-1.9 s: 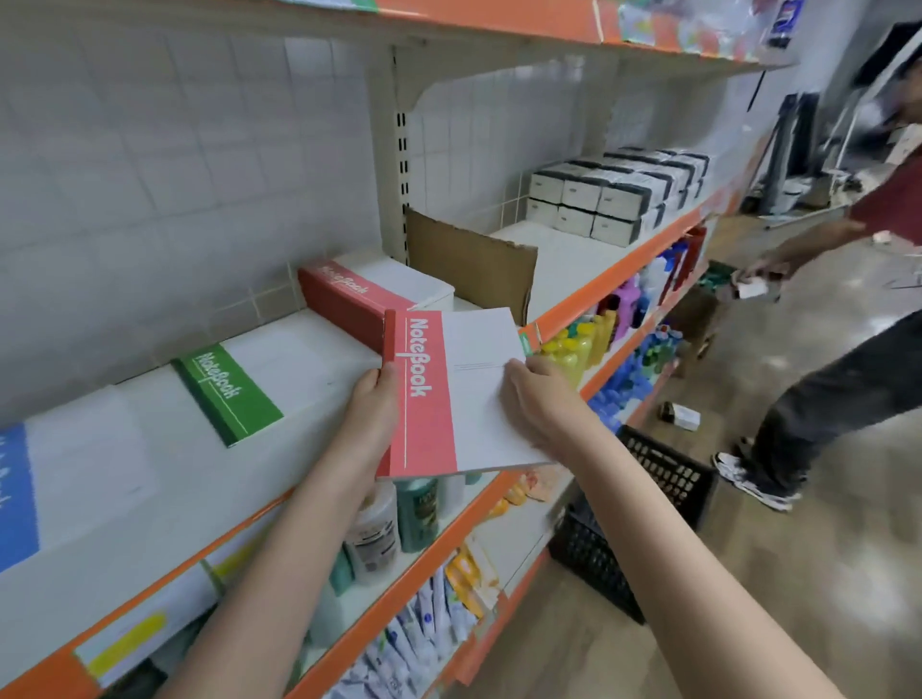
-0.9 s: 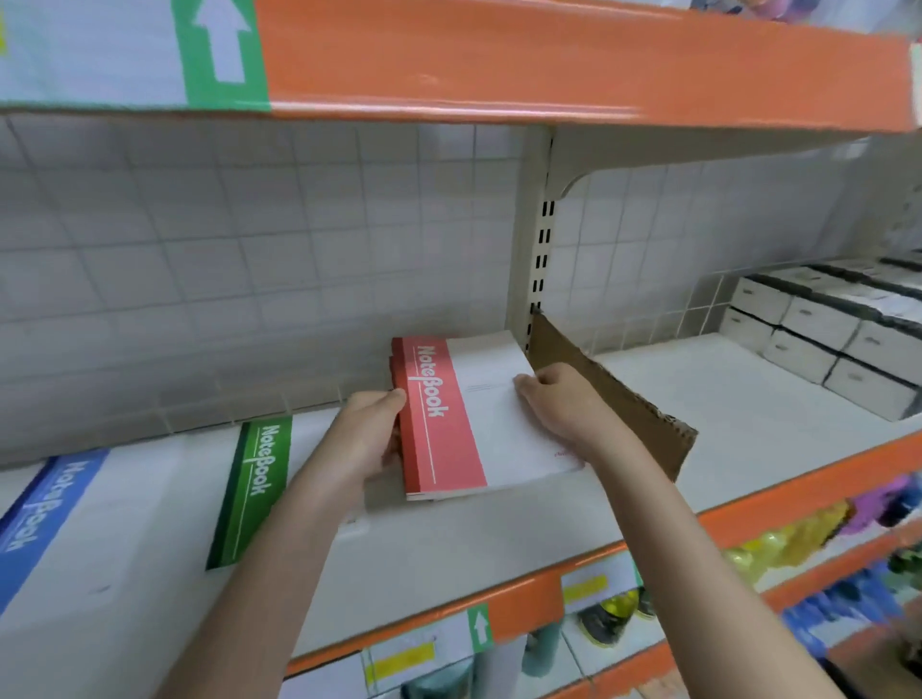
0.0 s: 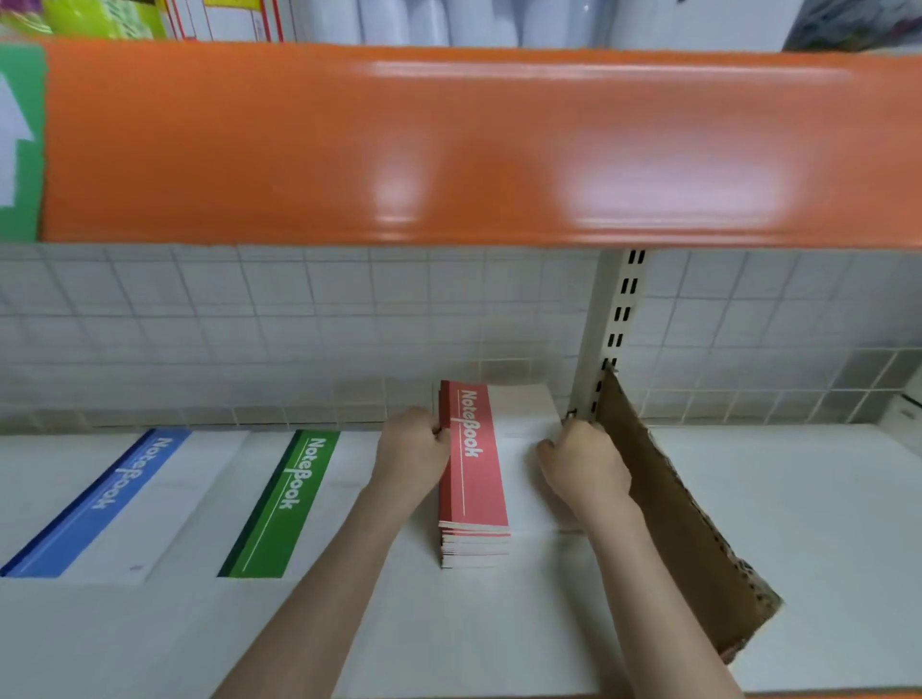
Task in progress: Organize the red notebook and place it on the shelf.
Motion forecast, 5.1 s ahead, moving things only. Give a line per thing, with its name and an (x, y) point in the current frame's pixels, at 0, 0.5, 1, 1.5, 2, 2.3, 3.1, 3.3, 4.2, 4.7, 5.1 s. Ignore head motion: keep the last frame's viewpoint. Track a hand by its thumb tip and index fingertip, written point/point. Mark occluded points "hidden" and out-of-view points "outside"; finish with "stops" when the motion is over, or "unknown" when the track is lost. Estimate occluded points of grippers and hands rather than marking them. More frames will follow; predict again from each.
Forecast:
left hand: (444, 424)/(433, 455) (445, 419)/(451, 457) (443, 425)/(451, 438) (288, 452)/(304, 482) outside outside outside outside outside outside outside
right hand: (553, 433)/(562, 434) (545, 437)/(549, 449) (543, 442)/(554, 452) (416, 430)/(415, 405) outside outside outside outside outside outside outside

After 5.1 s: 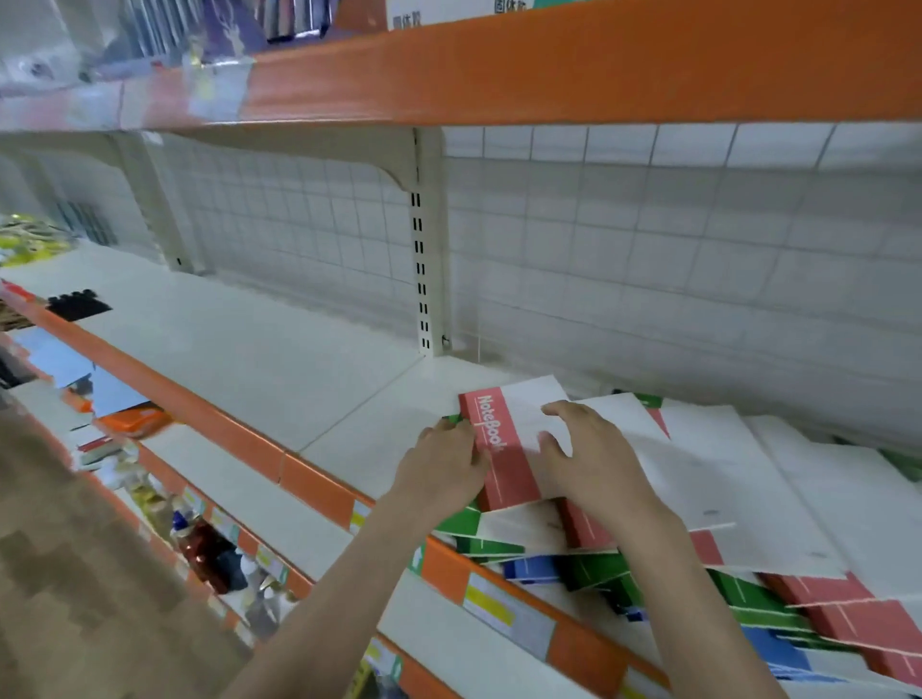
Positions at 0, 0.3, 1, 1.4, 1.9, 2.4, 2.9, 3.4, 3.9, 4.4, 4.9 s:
bunch of red and white notebooks: (524, 440) (539, 437) (609, 434) (622, 450) (626, 445) (704, 444) (703, 467) (669, 447) (714, 391) (699, 387) (909, 586)
left hand: (483, 444)/(475, 440) (535, 438)/(481, 423) (582, 409)/(564, 391) (569, 407)/(553, 417) (596, 417)/(584, 392) (675, 387)/(681, 368) (633, 425)/(617, 397) (637, 427)/(643, 398) (695, 362)/(681, 334) (704, 416)/(686, 393) (827, 474)/(842, 505)
right hand: (542, 426)/(539, 397) (595, 429)/(595, 406) (555, 480)/(579, 395) (594, 465)/(596, 410) (568, 469)/(600, 404) (677, 467)/(707, 382) (663, 486)/(678, 420) (666, 444)/(684, 418) (787, 357)/(795, 347) (780, 411)/(780, 388) outside

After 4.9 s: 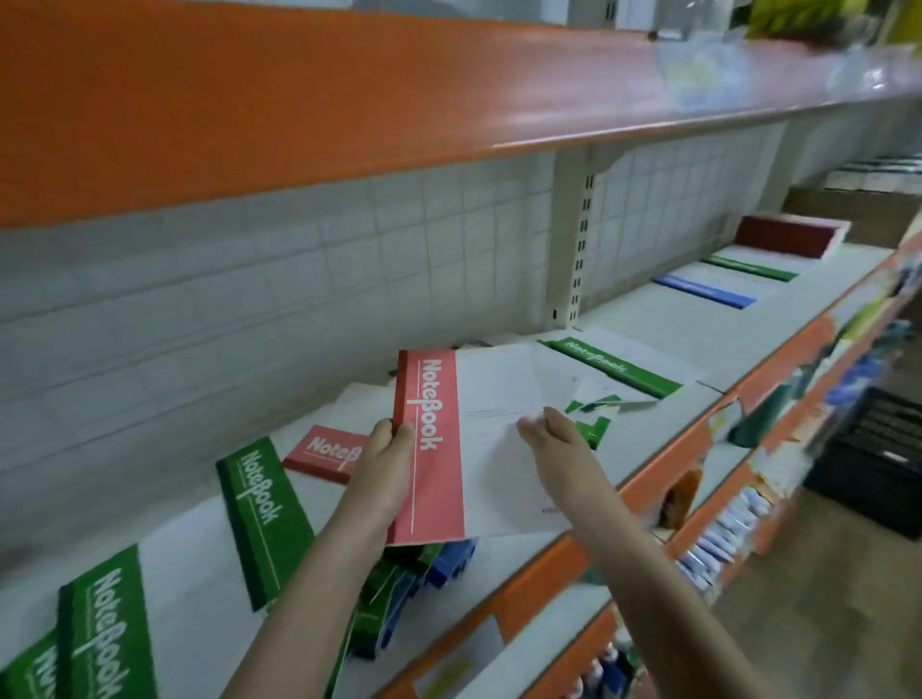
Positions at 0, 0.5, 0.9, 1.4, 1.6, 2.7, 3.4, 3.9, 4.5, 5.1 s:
bunch of red and white notebooks: (475, 441) (806, 504) outside outside outside outside outside (880, 207) (827, 206) (822, 212)
left hand: (406, 413)/(425, 424) (740, 449)/(761, 466) outside outside outside outside (888, 231)/(900, 235) (834, 212)/(833, 229) (789, 212)/(792, 226) (787, 217)/(784, 229)
right hand: (524, 415)/(530, 438) (892, 509)/(860, 522) outside outside outside outside outside (860, 205)/(876, 212) (810, 208)/(813, 214) (812, 211)/(805, 217)

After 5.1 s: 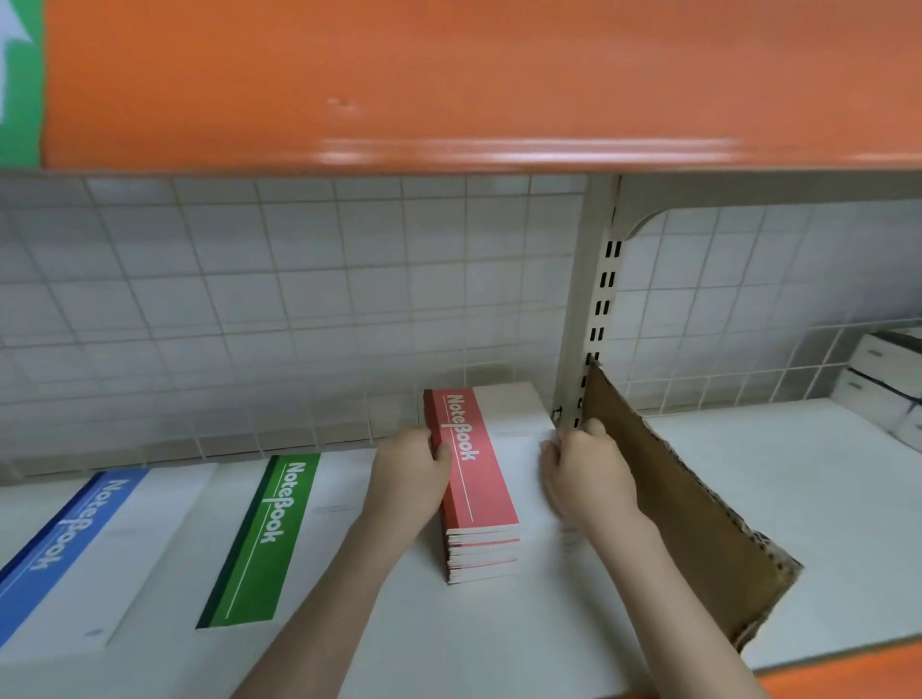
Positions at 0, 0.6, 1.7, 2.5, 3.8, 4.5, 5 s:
bunch of red and white notebooks: (497, 455) (497, 455) (518, 463) hidden hidden hidden hidden
left hand: (442, 433)/(437, 457) (437, 431)/(441, 457) (229, 590)/(229, 560) outside unknown
right hand: (553, 432)/(561, 439) (559, 438)/(561, 439) (359, 536)/(341, 487) outside unknown

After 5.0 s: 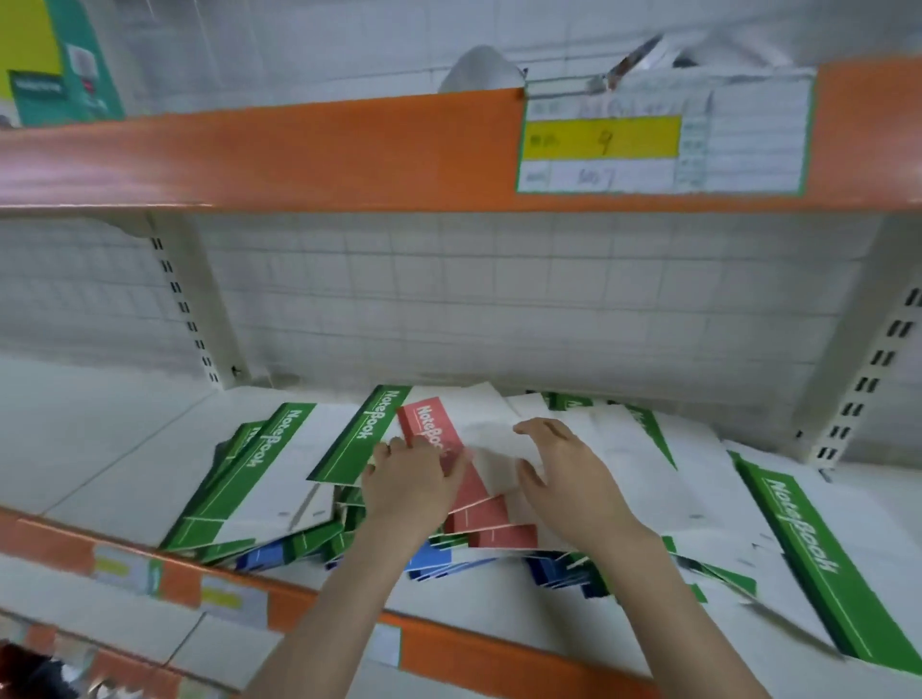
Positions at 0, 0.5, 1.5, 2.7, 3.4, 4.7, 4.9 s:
bunch of red and white notebooks: (475, 454) (555, 457) (558, 458) (569, 459) (572, 398) outside outside
left hand: (469, 446)/(423, 453) (528, 454)/(490, 443) (491, 445)/(492, 424) (492, 405)/(504, 427) (546, 376)/(539, 349) outside outside
right hand: (518, 455)/(511, 418) (492, 497)/(506, 458) (493, 472)/(511, 454) (515, 470)/(519, 436) (626, 376)/(629, 355) outside unknown

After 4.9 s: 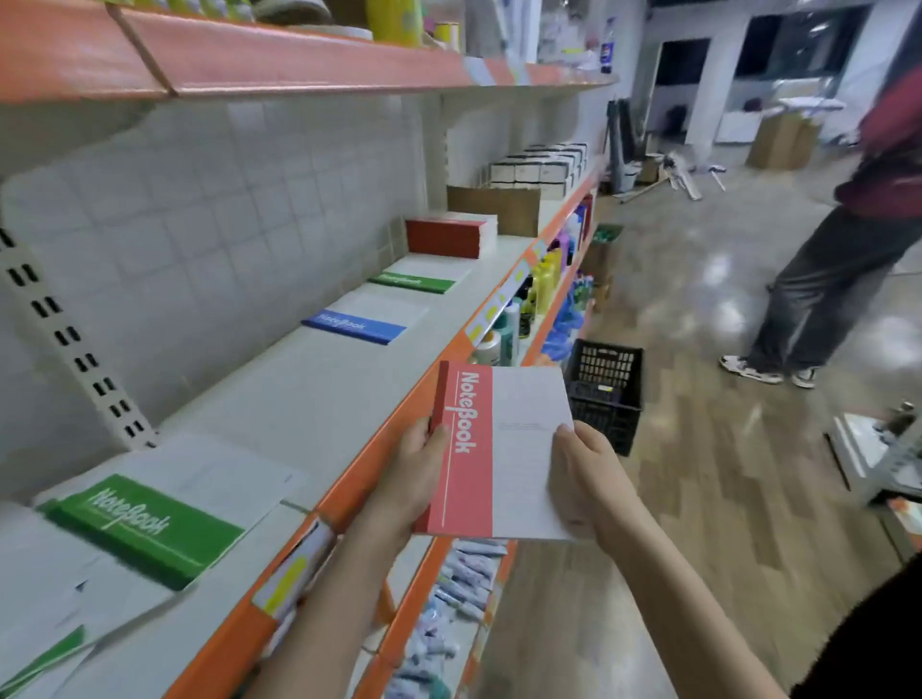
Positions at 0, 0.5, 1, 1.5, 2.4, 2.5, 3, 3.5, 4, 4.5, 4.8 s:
bunch of red and white notebooks: (500, 450) (599, 368) (622, 324) (591, 253) (482, 203) (476, 203) (459, 212) stops
left hand: (448, 419)/(466, 424) (571, 339)/(576, 354) (603, 300)/(607, 313) (573, 230)/(579, 242) (455, 205)/(468, 209) (452, 204)/(463, 210) (440, 209)/(444, 213) (440, 208)/(438, 216) (439, 218)/(448, 226) (442, 217)/(442, 221) (443, 227)/(430, 232)
right hand: (559, 428)/(539, 441) (651, 355)/(632, 365) (662, 313)/(648, 322) (621, 243)/(613, 255) (483, 190)/(488, 202) (477, 192)/(482, 206) (460, 205)/(456, 210) (459, 209)/(452, 210) (460, 209)/(456, 219) (460, 214)/(456, 221) (468, 205)/(460, 198)

